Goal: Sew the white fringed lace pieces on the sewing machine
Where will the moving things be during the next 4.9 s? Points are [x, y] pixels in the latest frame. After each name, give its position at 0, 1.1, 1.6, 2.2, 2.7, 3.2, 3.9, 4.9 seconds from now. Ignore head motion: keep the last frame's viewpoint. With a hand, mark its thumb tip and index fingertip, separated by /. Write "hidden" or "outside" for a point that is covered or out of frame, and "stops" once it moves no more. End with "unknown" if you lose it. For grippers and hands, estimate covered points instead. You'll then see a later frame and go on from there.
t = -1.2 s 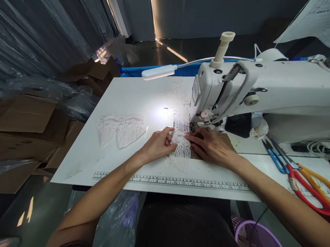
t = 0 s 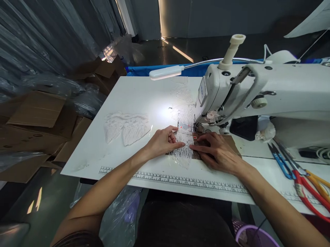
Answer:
white fringed lace piece: [183, 146] [187, 146] [187, 146] [188, 146] [189, 145] [192, 138] [190, 134] [190, 132]
left hand: [185, 145]/[180, 131] [191, 144]/[191, 133] [192, 142]/[193, 131] [192, 141]/[193, 137] [192, 141]/[193, 132] [194, 136]/[192, 128] [193, 147]/[192, 145] [192, 144]/[192, 145]
right hand: [200, 155]/[189, 149] [200, 151]/[191, 145] [201, 149]/[192, 142] [201, 148]/[192, 141] [200, 144]/[193, 137] [200, 141]/[194, 134] [208, 135]/[205, 135] [199, 146]/[195, 144]

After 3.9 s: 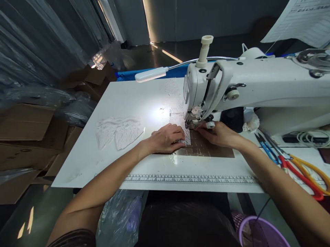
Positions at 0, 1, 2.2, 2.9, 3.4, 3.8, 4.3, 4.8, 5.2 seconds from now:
white fringed lace piece: [181, 132] [181, 130] [181, 128] [179, 123] [178, 120] [178, 117] [176, 114] [173, 113] [178, 108]
left hand: [186, 145]/[184, 142] [184, 141]/[184, 143] [185, 142]/[186, 144] [181, 146]/[185, 141] [182, 145]/[186, 136] [184, 144]/[185, 133] [185, 145]/[186, 129] [185, 141]/[186, 126] [184, 117]/[180, 103]
right hand: [199, 131]/[196, 132] [191, 142]/[187, 141] [195, 139]/[187, 135] [195, 138]/[186, 133] [194, 139]/[187, 135] [193, 137]/[187, 131] [200, 127]/[197, 135] [203, 130]/[205, 133] [207, 143]/[202, 135]

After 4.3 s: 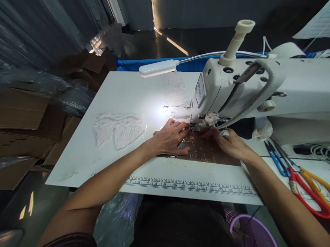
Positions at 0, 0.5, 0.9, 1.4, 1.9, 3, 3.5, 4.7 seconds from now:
white fringed lace piece: [181, 115] [178, 113] [183, 107] [180, 112] stops
white fringed lace piece: [119, 129] [119, 129] [119, 129] [119, 129] [120, 129] [195, 145] [180, 148] [178, 146]
left hand: [189, 149]/[191, 131] [189, 145]/[191, 128] [189, 117]/[185, 102] [158, 130]/[150, 123] [136, 134]/[135, 141] [179, 148]/[184, 144] [185, 158]/[180, 131] [179, 145]/[173, 129]
right hand: [208, 131]/[202, 138] [211, 136]/[211, 137] [212, 148]/[207, 139] [213, 150]/[208, 138] [210, 159]/[205, 147] [210, 141]/[216, 149] [187, 147]/[182, 141] [203, 151]/[192, 142]

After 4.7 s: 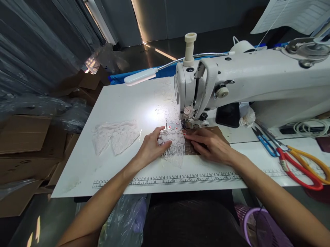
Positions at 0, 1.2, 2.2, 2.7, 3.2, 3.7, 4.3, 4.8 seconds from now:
white fringed lace piece: [174, 145] [176, 148] [179, 143] [181, 143] [182, 143] [182, 137] [180, 131] [179, 130]
left hand: [172, 142]/[166, 129] [181, 145]/[182, 135] [180, 140]/[183, 129] [181, 139]/[184, 136] [180, 139]/[183, 133] [182, 134]/[182, 127] [180, 136]/[180, 133] [181, 134]/[180, 136]
right hand: [193, 144]/[183, 138] [191, 151]/[180, 146] [190, 145]/[182, 139] [191, 144]/[182, 139] [190, 140]/[182, 135] [189, 138]/[183, 133] [197, 135]/[190, 127] [196, 135]/[191, 132]

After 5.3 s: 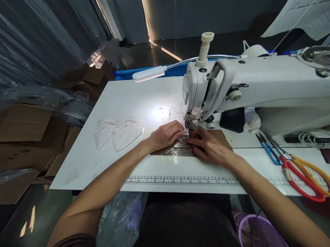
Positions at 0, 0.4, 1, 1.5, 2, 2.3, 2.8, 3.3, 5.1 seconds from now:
white fringed lace piece: [180, 128] [181, 128] [180, 130] [178, 127] [177, 120] [175, 117] [175, 115] [174, 112] [176, 112]
white fringed lace piece: [118, 132] [118, 132] [118, 132] [118, 132] [118, 132] [118, 132] [118, 132] [118, 132] [156, 150]
left hand: [184, 134]/[183, 135] [184, 143]/[184, 143] [184, 142]/[183, 143] [182, 147]/[183, 145] [181, 146]/[184, 138] [183, 145]/[184, 134] [184, 144]/[183, 131] [186, 144]/[184, 127] [164, 158]/[161, 158]
right hand: [194, 147]/[183, 142] [195, 148]/[183, 146] [198, 139]/[189, 131] [194, 142]/[185, 137] [194, 138]/[186, 132] [193, 139]/[186, 133] [193, 138]/[187, 131] [203, 124]/[200, 132] unknown

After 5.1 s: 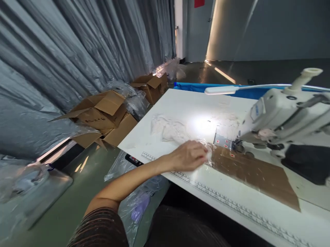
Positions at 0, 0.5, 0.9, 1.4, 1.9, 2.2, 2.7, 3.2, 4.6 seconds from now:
white fringed lace piece: [199, 152] [209, 159] outside [231, 166] [240, 162] [220, 155] [218, 157] stops
left hand: [206, 161]/[202, 161] [236, 199]/[229, 197] [246, 236]/outside [220, 151]/[221, 145] [226, 167]/[229, 157] [231, 162]/[221, 142] [222, 154]/[217, 140] [219, 153]/[213, 141] [219, 152]/[213, 139]

